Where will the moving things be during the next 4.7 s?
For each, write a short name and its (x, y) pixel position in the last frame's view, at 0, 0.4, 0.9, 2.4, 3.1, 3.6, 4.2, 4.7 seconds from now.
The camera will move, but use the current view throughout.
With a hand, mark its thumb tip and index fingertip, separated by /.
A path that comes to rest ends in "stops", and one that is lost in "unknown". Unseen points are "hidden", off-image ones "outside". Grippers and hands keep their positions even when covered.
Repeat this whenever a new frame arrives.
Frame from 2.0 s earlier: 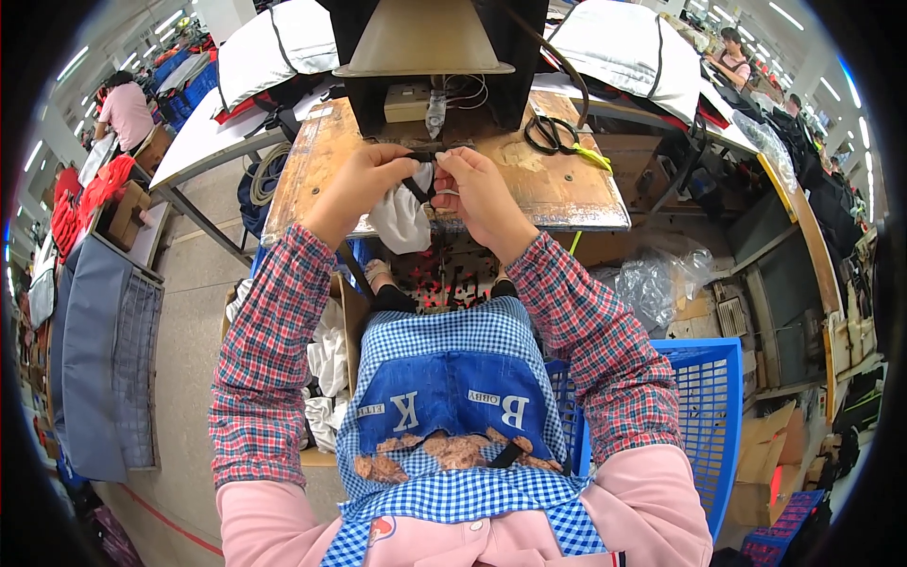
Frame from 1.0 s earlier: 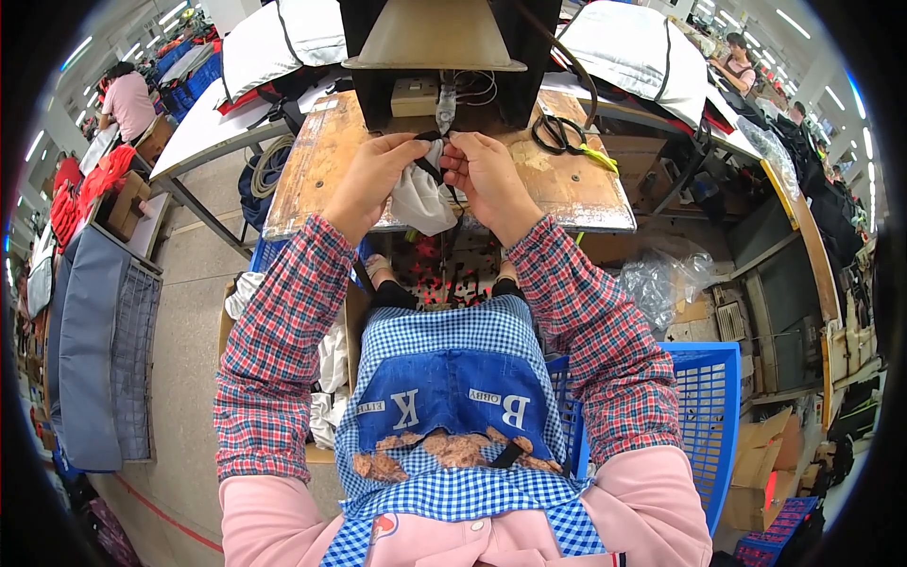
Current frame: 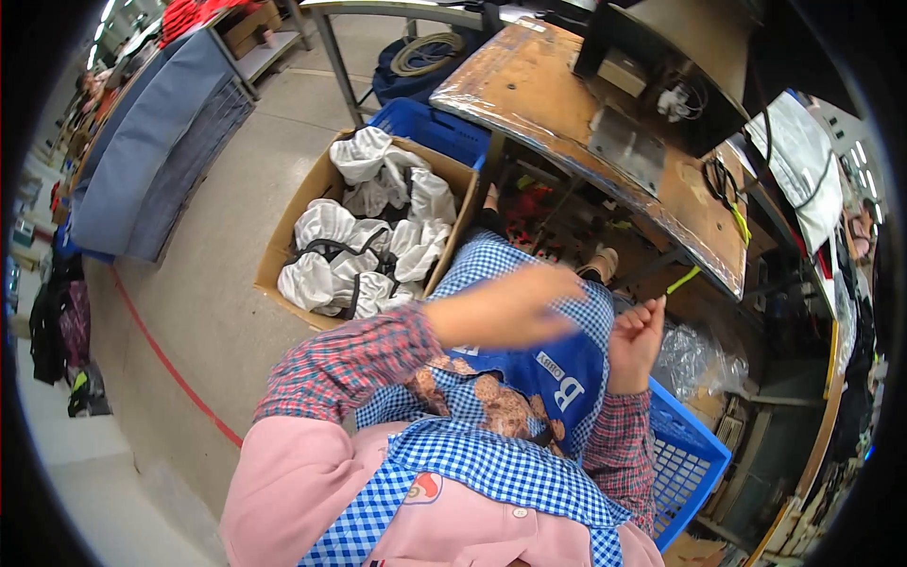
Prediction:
white fabric pouch with black trim: (325, 225) (331, 225) (417, 173) (581, 378) (673, 200) (636, 140) (637, 137) (643, 138)
left hand: (565, 331)/(580, 300) (316, 243)/(311, 226) (388, 183)/(392, 178) (535, 356)/(525, 317) (607, 157)/(614, 153) (615, 110)/(618, 110) (620, 106)/(622, 110) (622, 107)/(629, 114)
right hand: (665, 302)/(653, 306) (627, 302)/(621, 289) (575, 291)/(569, 280) (562, 330)/(548, 308) (655, 182)/(652, 178) (662, 133)/(652, 136) (667, 128)/(656, 129) (673, 128)/(657, 130)

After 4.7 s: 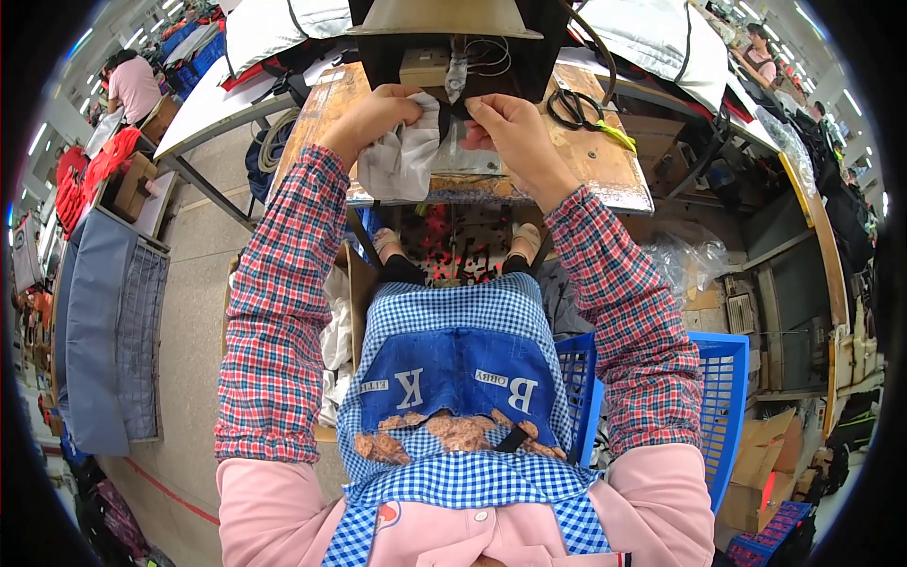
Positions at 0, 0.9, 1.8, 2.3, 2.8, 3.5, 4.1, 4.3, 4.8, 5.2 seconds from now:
white fabric pouch with black trim: (401, 156) (423, 219) (413, 199) (425, 168) (429, 166) (432, 160) (415, 194) (420, 187) (427, 166) (423, 168)
left hand: (416, 116)/(430, 114) (434, 226)/(421, 180) (429, 145)/(430, 146) (435, 110)/(441, 117) (434, 105)/(440, 111) (430, 105)/(438, 107) (424, 134)/(431, 138) (431, 129)/(435, 131) (434, 108)/(440, 115) (426, 107)/(433, 113)
right hand: (471, 101)/(461, 112) (435, 182)/(426, 195) (454, 136)/(450, 152) (463, 106)/(462, 117) (465, 102)/(462, 112) (472, 98)/(467, 105) (463, 145)/(461, 146) (460, 133)/(456, 139) (466, 108)/(459, 119) (490, 112)/(482, 122)

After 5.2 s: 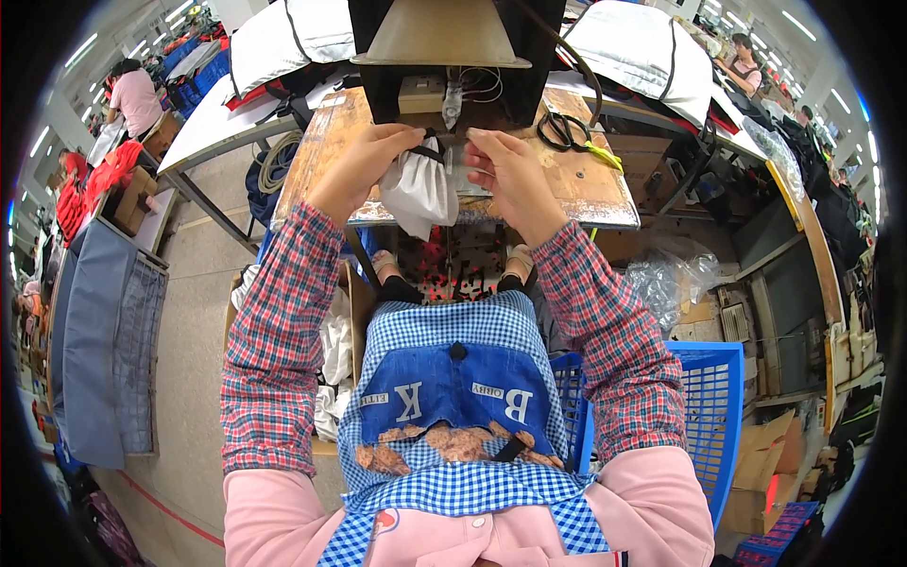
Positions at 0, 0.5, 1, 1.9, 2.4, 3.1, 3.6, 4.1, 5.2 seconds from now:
white fabric pouch with black trim: (419, 190) (652, 468) hidden hidden hidden hidden hidden hidden hidden
white fabric pouch with black trim: (242, 289) (242, 289) (264, 286) (264, 291) (331, 350) (410, 368) (406, 376) (402, 359) (397, 221)
left hand: (422, 133)/(429, 139) (561, 426)/(586, 391) (258, 288)/(256, 296) (255, 304)/(258, 308) (342, 330)/(343, 330) (439, 351)/(419, 321) (432, 358)/(436, 327) (407, 329)/(424, 316) (404, 195)/(424, 183)
right hand: (481, 137)/(474, 147) (494, 306)/(491, 302) (730, 547)/(676, 519) (592, 412)/(581, 398) (384, 327)/(386, 307) (439, 328)/(431, 320) (452, 331)/(434, 316) (463, 313)/(452, 300) (460, 180)/(464, 175)

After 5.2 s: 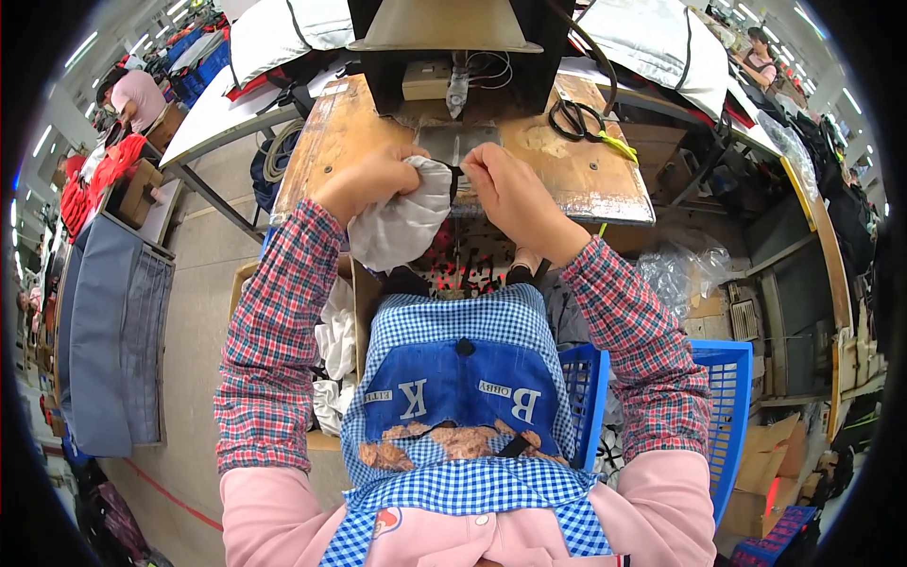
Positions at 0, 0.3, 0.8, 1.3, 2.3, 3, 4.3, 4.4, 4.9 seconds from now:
white fabric pouch with black trim: (401, 217) (401, 186) (405, 170) (402, 169) (417, 241) (421, 283) (430, 189) stops
left hand: (410, 187)/(431, 173) (412, 159)/(430, 147) (417, 142)/(438, 130) (411, 141)/(431, 124) (428, 214)/(449, 193) (415, 240)/(420, 229) (437, 132)/(443, 131) stops
right hand: (469, 172)/(474, 167) (467, 141)/(473, 142) (467, 124)/(473, 123) (467, 121)/(473, 121) (456, 181)/(442, 196) (442, 224)/(441, 230) (467, 122)/(468, 137) stops

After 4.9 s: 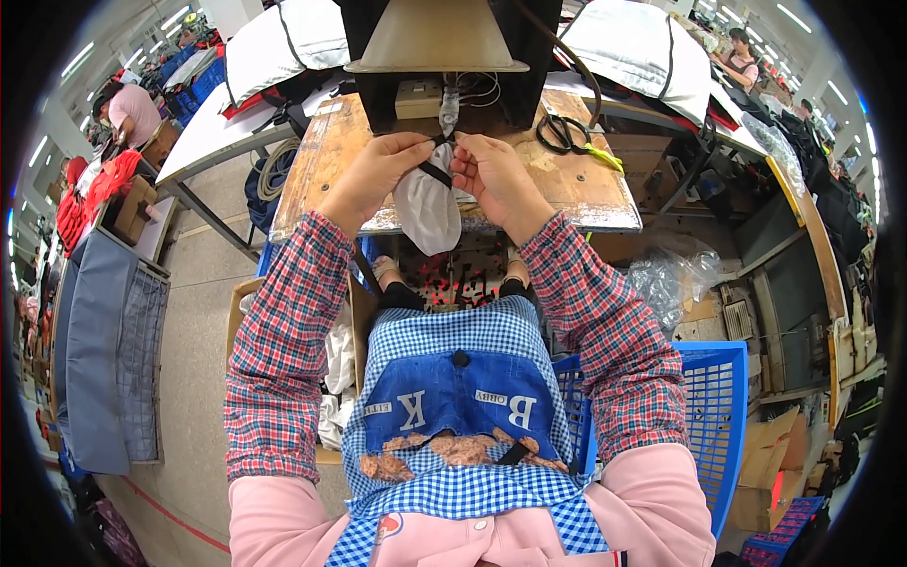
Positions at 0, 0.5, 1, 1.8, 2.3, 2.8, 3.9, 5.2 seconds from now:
white fabric pouch with black trim: (428, 203) (430, 200) (426, 200) (411, 232) (406, 209) (408, 203) (415, 260) (417, 275)
left hand: (428, 145)/(435, 145) (429, 143)/(436, 143) (428, 143)/(433, 142) (408, 171)/(424, 173) (413, 147)/(422, 148) (422, 139)/(428, 142) (437, 198)/(444, 210) (445, 223)/(441, 227)
right hand: (461, 137)/(459, 147) (464, 134)/(462, 145) (466, 129)/(464, 143) (438, 210)/(442, 191) (435, 208)/(437, 170) (439, 197)/(444, 164) (462, 198)/(462, 198) (470, 209)/(468, 216)

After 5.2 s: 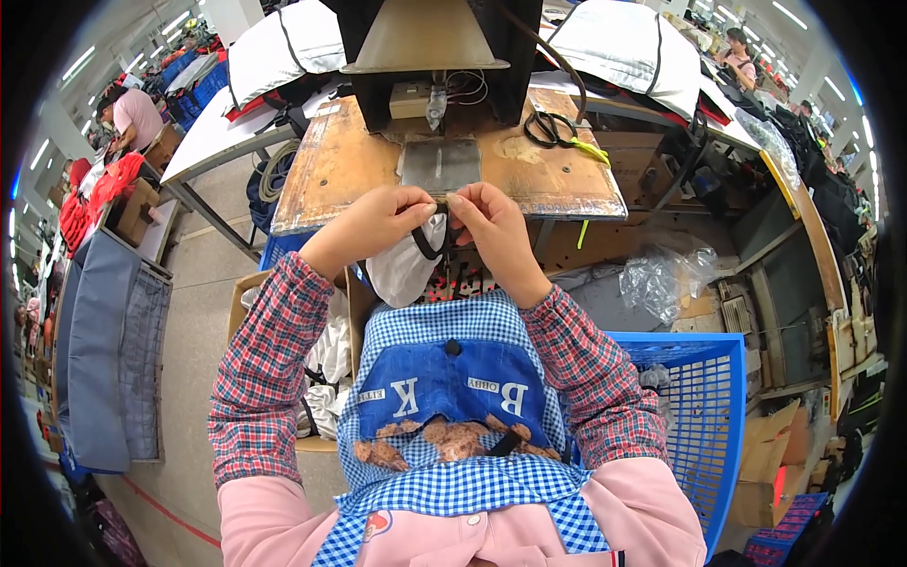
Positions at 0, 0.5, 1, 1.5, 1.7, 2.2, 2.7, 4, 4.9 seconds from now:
white fabric pouch with black trim: (405, 261) (395, 220) (396, 194) (396, 188) (397, 188) (550, 306) hidden hidden hidden
white fabric pouch with black trim: hidden hidden hidden hidden hidden hidden (261, 365) (324, 308) (390, 369)
left hand: (430, 211)/(427, 217) (419, 165)/(413, 173) (415, 143)/(412, 149) (416, 134)/(414, 143) (415, 132)/(413, 139) (377, 235)/(386, 234) (279, 368)/(276, 368) (346, 348)/(345, 315) (388, 363)/(397, 338)
right hand: (453, 198)/(452, 205) (445, 160)/(437, 172) (443, 140)/(433, 150) (442, 132)/(434, 141) (445, 132)/(437, 141) (559, 272)/(555, 251) (693, 254)/(674, 385) (380, 317)/(383, 301) (433, 343)/(407, 329)

